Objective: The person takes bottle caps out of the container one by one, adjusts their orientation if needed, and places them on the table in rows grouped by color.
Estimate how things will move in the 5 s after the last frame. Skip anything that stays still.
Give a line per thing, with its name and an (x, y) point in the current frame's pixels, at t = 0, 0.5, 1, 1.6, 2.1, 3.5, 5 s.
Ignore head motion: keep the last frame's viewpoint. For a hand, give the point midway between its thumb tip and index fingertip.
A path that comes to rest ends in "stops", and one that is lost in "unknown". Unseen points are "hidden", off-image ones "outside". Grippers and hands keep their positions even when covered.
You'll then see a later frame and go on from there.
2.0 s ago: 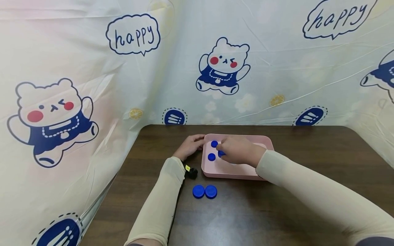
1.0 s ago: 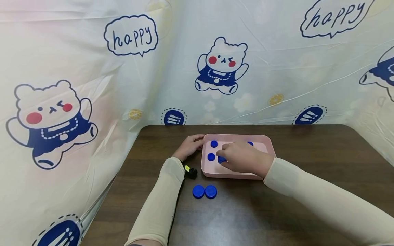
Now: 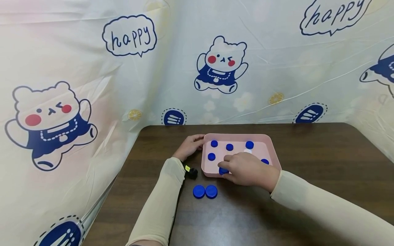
blue bottle cap: (223, 171) (224, 175) (224, 180) (223, 186) (223, 189) stops
right hand: (215, 174) (216, 178) (215, 183) (215, 188) (214, 190) (215, 194) (214, 193)

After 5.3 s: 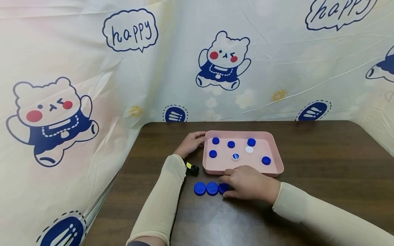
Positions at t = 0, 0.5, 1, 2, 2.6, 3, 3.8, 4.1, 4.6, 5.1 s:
right hand: (215, 190) (217, 183) (221, 174) (227, 158) (234, 151) (237, 148) (243, 145) stops

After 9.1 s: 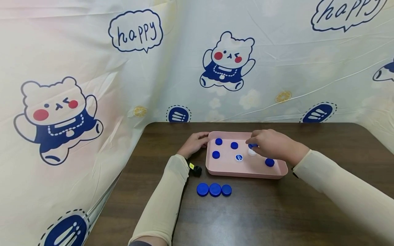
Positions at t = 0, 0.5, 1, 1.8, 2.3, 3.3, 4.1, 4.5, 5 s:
blue bottle cap: (252, 146) (250, 152) (249, 158) (247, 165) (246, 170) (243, 178) (238, 185) (237, 189) (236, 190)
right hand: (243, 150) (241, 156) (240, 161) (238, 166) (237, 173) (234, 180) (229, 187) (228, 190) (228, 191)

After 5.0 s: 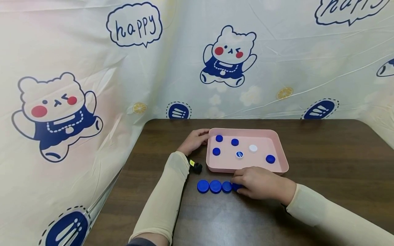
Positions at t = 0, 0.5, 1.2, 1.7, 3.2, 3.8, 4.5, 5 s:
right hand: (228, 188) (228, 189) (226, 188) (226, 189) (242, 166) (251, 159) (258, 159) (259, 160)

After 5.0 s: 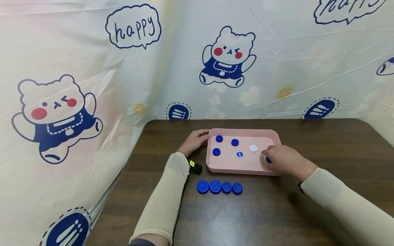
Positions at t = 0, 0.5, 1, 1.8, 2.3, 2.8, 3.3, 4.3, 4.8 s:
blue bottle cap: (269, 159) (269, 160) (268, 160) (266, 157) (266, 156) (265, 157) (262, 159) (258, 167) (256, 172)
right hand: (259, 160) (258, 164) (260, 163) (258, 159) (257, 158) (255, 159) (251, 161) (249, 170) (248, 176)

